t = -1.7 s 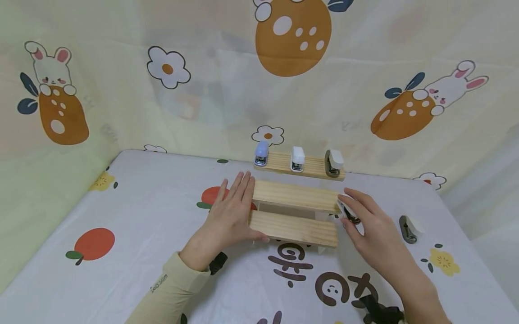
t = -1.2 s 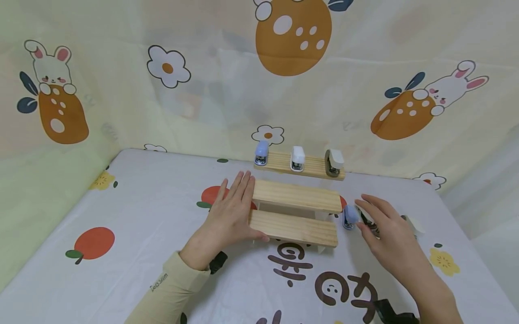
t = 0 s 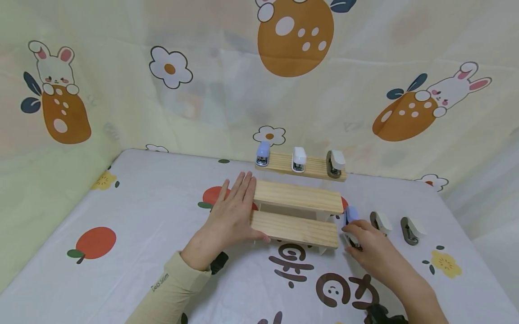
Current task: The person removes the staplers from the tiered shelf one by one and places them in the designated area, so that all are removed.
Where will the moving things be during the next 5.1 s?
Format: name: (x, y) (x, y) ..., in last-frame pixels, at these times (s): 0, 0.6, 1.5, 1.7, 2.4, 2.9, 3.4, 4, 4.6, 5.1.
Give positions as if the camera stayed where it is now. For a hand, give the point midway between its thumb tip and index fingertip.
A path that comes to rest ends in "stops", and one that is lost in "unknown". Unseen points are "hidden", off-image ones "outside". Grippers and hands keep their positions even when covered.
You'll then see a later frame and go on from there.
gray and cream stapler: (335, 163) (335, 163) (335, 163) (335, 163) (335, 163) (335, 163) (335, 163) (331, 163) (335, 162) (346, 169)
right hand: (349, 238) (348, 241) (351, 230) (354, 218) (347, 175) (332, 161) (325, 160) (332, 161) (337, 160) (346, 164)

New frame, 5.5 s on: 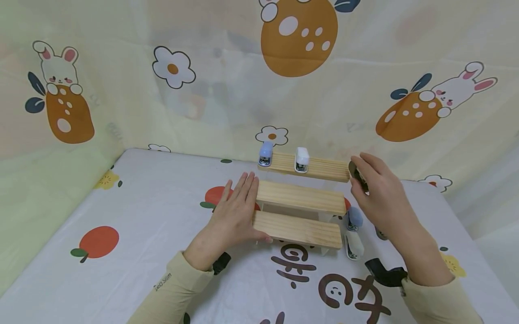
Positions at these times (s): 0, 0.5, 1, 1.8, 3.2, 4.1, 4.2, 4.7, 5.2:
gray and cream stapler: (358, 176) (367, 184) (377, 196) (387, 218) (389, 244) (386, 250) (386, 250) (385, 252) (384, 254)
right hand: (357, 170) (365, 179) (374, 190) (382, 209) (384, 238) (381, 244) stops

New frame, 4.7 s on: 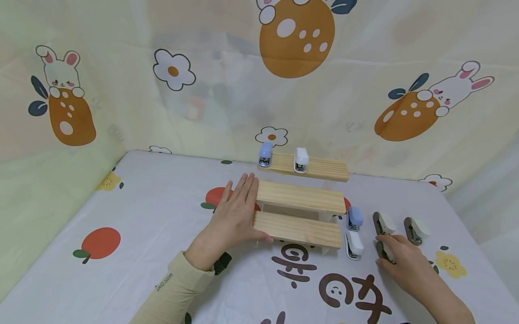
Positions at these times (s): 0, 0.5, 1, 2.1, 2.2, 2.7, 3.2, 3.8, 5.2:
right hand: (382, 246) (382, 247) (384, 250) (383, 223) (381, 215) (363, 187) (340, 174) (318, 163) (299, 158)

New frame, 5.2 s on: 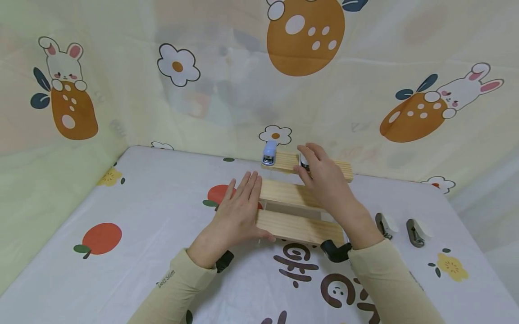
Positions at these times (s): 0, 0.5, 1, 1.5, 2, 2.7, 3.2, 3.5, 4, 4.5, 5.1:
white mini stapler: (304, 161) (305, 162) (313, 163) (325, 162) (341, 171) (366, 187) (380, 197) (389, 205) (412, 219) (427, 230) (445, 243)
right hand: (304, 158) (307, 157) (313, 157) (323, 157) (338, 164) (361, 181) (373, 191) (382, 198) (404, 209) (418, 220) (436, 235)

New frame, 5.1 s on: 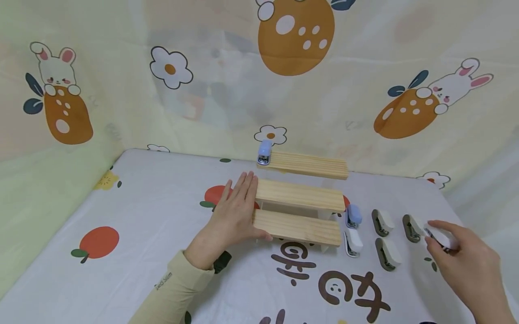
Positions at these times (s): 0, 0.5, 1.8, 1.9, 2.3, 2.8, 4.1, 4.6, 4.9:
white mini stapler: (440, 238) (433, 251) (422, 260) stops
right hand: (431, 230) (423, 243) (425, 247) (425, 246) (421, 241) (413, 218) (358, 179) (336, 169) (321, 166)

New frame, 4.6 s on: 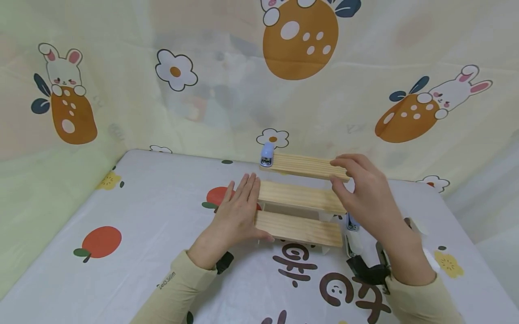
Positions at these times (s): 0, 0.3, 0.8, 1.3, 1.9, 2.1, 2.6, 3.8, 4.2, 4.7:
blue mini stapler: (267, 155) (267, 155) (267, 155) (267, 155) (266, 156) (267, 157) (267, 156) (287, 155) (298, 159) (311, 161)
right hand: (338, 172) (323, 168) (304, 162) (283, 155) (267, 157) (268, 156) (271, 155) (288, 154) (297, 158) (311, 161)

